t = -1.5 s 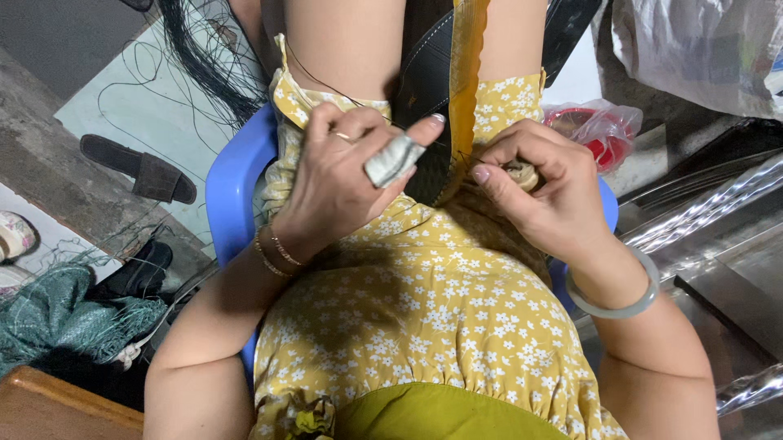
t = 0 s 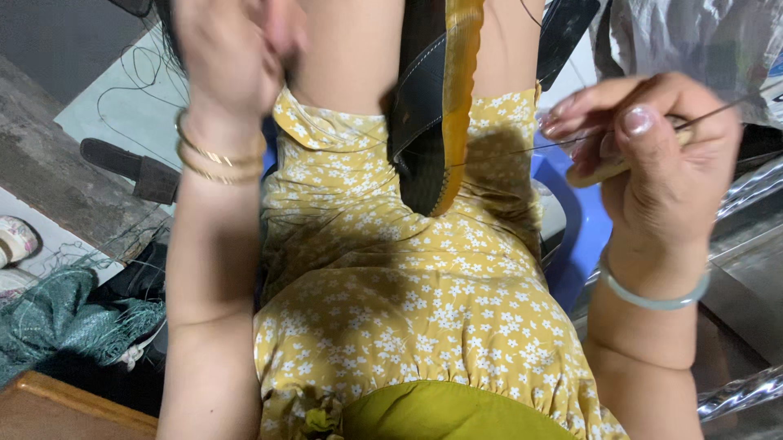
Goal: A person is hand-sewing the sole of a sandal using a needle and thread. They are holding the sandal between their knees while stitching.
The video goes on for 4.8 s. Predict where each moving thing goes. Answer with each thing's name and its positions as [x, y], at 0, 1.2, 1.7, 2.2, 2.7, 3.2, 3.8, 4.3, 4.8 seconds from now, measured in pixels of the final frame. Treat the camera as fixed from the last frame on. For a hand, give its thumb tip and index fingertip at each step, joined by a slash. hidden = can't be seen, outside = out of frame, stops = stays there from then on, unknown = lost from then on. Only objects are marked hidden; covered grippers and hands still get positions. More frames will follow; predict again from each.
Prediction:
black sandal with amber sole: [438, 92] [451, 85] [451, 82] [449, 86] [448, 86] [448, 86] [439, 92] stops
wooden-handled stitching awl: [630, 159] hidden hidden hidden hidden [527, 180] [775, 98] [741, 123] [684, 164]
black sewing thread strand: [532, 149] [310, 130] [374, 144] [434, 156] [503, 169] [434, 143] [513, 135] [357, 73] [518, 156]
left hand: outside/[264, 40] [458, 203]/[416, 148] [449, 182]/[425, 138] [432, 181]/[436, 139] [448, 153]/[477, 119] [408, 164]/[404, 136] [368, 186]/[333, 189] unknown
right hand: [633, 110]/[626, 146] [538, 189]/[485, 145] [503, 185]/[511, 164] [497, 173]/[475, 131] [623, 256]/[588, 190] [500, 179]/[507, 178] [723, 95]/[744, 49] [585, 149]/[580, 176] [609, 130]/[616, 166]

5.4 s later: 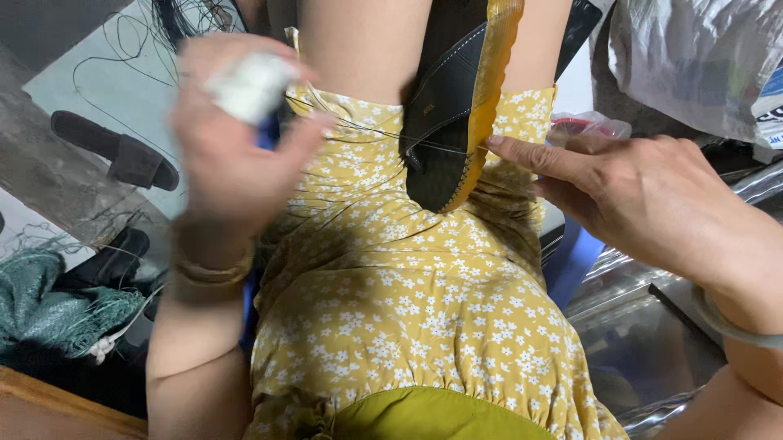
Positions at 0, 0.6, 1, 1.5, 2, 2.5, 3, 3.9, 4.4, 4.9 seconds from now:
wooden-handled stitching awl: hidden hidden hidden hidden hidden hidden [563, 166] [577, 165] [652, 189] hidden
black sewing thread strand: [361, 127] [310, 112] [310, 112] [428, 139] [453, 148] [513, 167] [372, 99] [369, 47] [371, 86] [345, 128]
left hand: [321, 119]/[293, 86] [469, 206]/[429, 141] [472, 195]/[425, 147] [466, 252]/[478, 223] [446, 172]/[450, 121] [450, 146]/[487, 130] [417, 153]/[443, 112] outside/[242, 8] outside [65, 74]/[47, 76]
right hand: [542, 195]/[505, 145] [546, 203]/[506, 148] [528, 184]/[495, 146] [526, 161]/[535, 168] [519, 178]/[493, 122] [596, 281]/[567, 195] [522, 158]/[522, 172] [529, 160]/[535, 165] [648, 162]/[633, 187] [552, 186]/[503, 140]

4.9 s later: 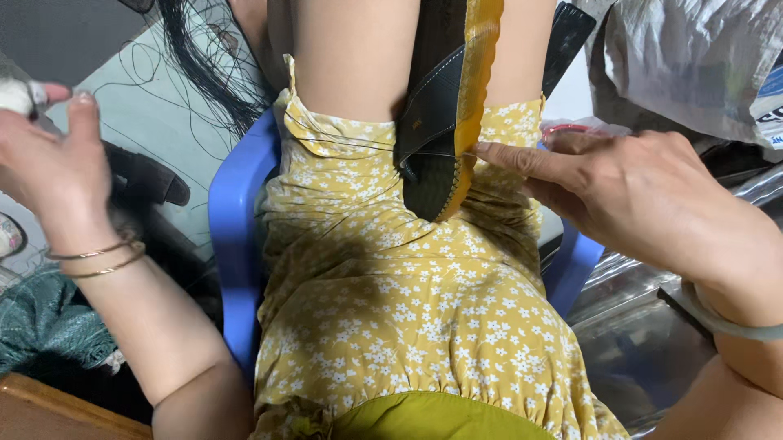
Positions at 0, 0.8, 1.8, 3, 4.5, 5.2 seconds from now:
black sandal with amber sole: [448, 95] [461, 92] [457, 94] [457, 94] [457, 94] [448, 111]
black sewing thread strand: [343, 142] [307, 145] [445, 152] [360, 107] [382, 52] hidden
left hand: [84, 101]/[68, 103] [462, 199]/[413, 144] [441, 190]/[463, 96] [507, 252]/[538, 219] [198, 127]/[209, 142] [436, 202]/[409, 189]
right hand: [535, 192]/[486, 149] [525, 185]/[486, 156] [544, 177]/[480, 123] [506, 236]/[471, 222] outside [492, 10]/[515, 20]

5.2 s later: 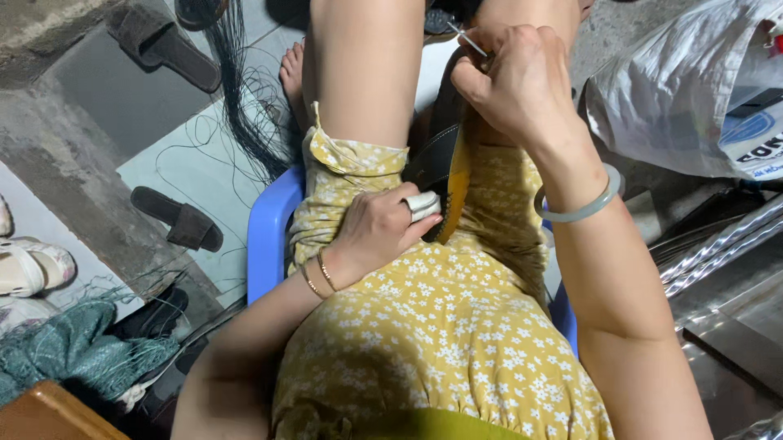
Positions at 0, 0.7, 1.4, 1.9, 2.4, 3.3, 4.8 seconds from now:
black sandal with amber sole: [443, 147] [441, 128] [449, 126] [449, 124] [444, 119] [444, 126] [440, 125]
wooden-handled stitching awl: [480, 51] [528, 118] [505, 189] hidden hidden hidden [630, 163]
black sewing thread strand: hidden hidden [320, 188] hidden hidden [429, 174] [496, 166]
left hand: [438, 226]/[414, 216] [444, 202]/[397, 192] [449, 223]/[408, 184] [453, 218]/[421, 178] [446, 220]/[402, 180] [433, 197]/[423, 203] [407, 171]/[411, 153]
right hand: [472, 73]/[489, 79] [526, 147]/[522, 121] [509, 206]/[474, 181] [499, 209]/[461, 175] [479, 205]/[458, 182] [479, 184]/[458, 155] [603, 166]/[594, 121]

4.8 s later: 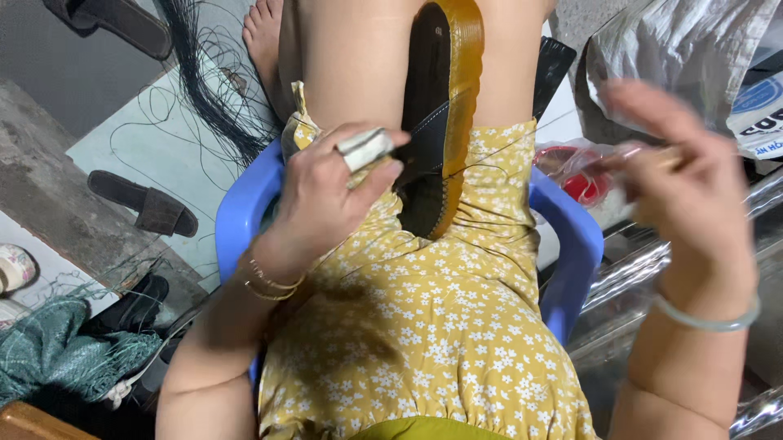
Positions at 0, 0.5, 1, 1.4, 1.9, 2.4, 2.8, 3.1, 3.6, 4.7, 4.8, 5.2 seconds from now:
black sandal with amber sole: [440, 116] [440, 116] [440, 116] [451, 125] [456, 123] [451, 126] [451, 126] [448, 129] [446, 131] [445, 127] [445, 126] [439, 129]
wooden-handled stitching awl: [648, 161] [561, 173] [690, 92] [491, 10] hidden hidden hidden hidden hidden [549, 210] stops
black sewing thread strand: [502, 167] [376, 55] [499, 184] [461, 228] [412, 285] hidden hidden hidden hidden [408, 255] [415, 254] [347, 147]
left hand: [400, 179]/[404, 154] outside/[314, 43] outside [413, 187]/[394, 166] [440, 179]/[432, 156] [276, 157]/[257, 104] [413, 200]/[424, 160] [444, 207]/[449, 203] [439, 205]/[446, 211] [370, 200]/[371, 199] [416, 223]/[411, 208] [405, 249]/[416, 226]
right hand: [618, 163]/[612, 110] [519, 175]/[521, 183] [644, 62]/[639, 63] [466, 35]/[452, 10] [472, 42]/[504, 56] [510, 69]/[550, 67] [528, 225]/[498, 186] [524, 223]/[495, 182] [523, 219]/[492, 181] [507, 219]/[511, 224] [479, 242]/[478, 237] [432, 253]/[427, 247]

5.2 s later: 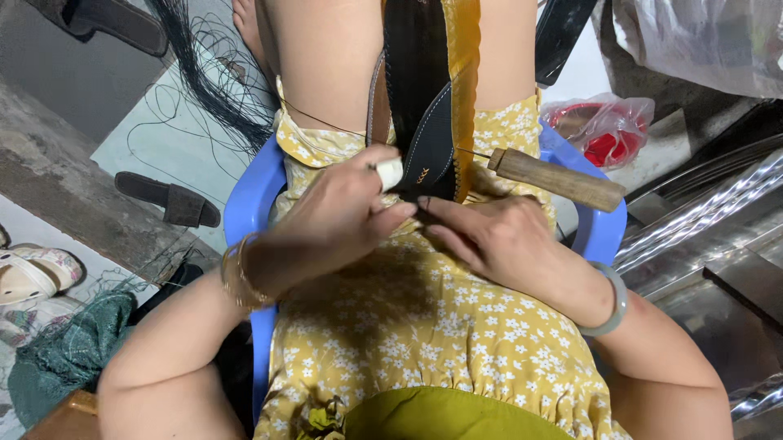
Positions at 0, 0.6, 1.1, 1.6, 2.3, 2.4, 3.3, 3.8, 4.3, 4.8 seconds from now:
black sandal with amber sole: [428, 98] [424, 95] [432, 94] [434, 96] [428, 89] [426, 90] [432, 99] [431, 100] [431, 100] [429, 82]
wooden-handled stitching awl: [548, 176] [548, 176] hidden hidden hidden hidden [552, 164] [545, 171] [492, 196] hidden
black sewing thread strand: [336, 127] [410, 223] [354, 171] [297, 119] [512, 151] [516, 151] [486, 141] [479, 145] [454, 164] [444, 157]
left hand: [404, 227]/[415, 202] [378, 98]/[381, 59] [383, 141]/[358, 119] [417, 146]/[432, 117] [461, 140]/[441, 132] [441, 143]/[466, 121] [470, 160]/[470, 111] [449, 118]/[473, 97] [399, 153]/[379, 99] [398, 146]/[395, 88]
right hand: [433, 229]/[429, 222] [472, 265]/[462, 238] [517, 174]/[467, 127] [494, 186]/[469, 140] [672, 190]/[598, 158] [698, 160]/[693, 148] [529, 134]/[529, 149] [539, 122]/[541, 149] [453, 177]/[449, 170] [454, 164]/[444, 164]

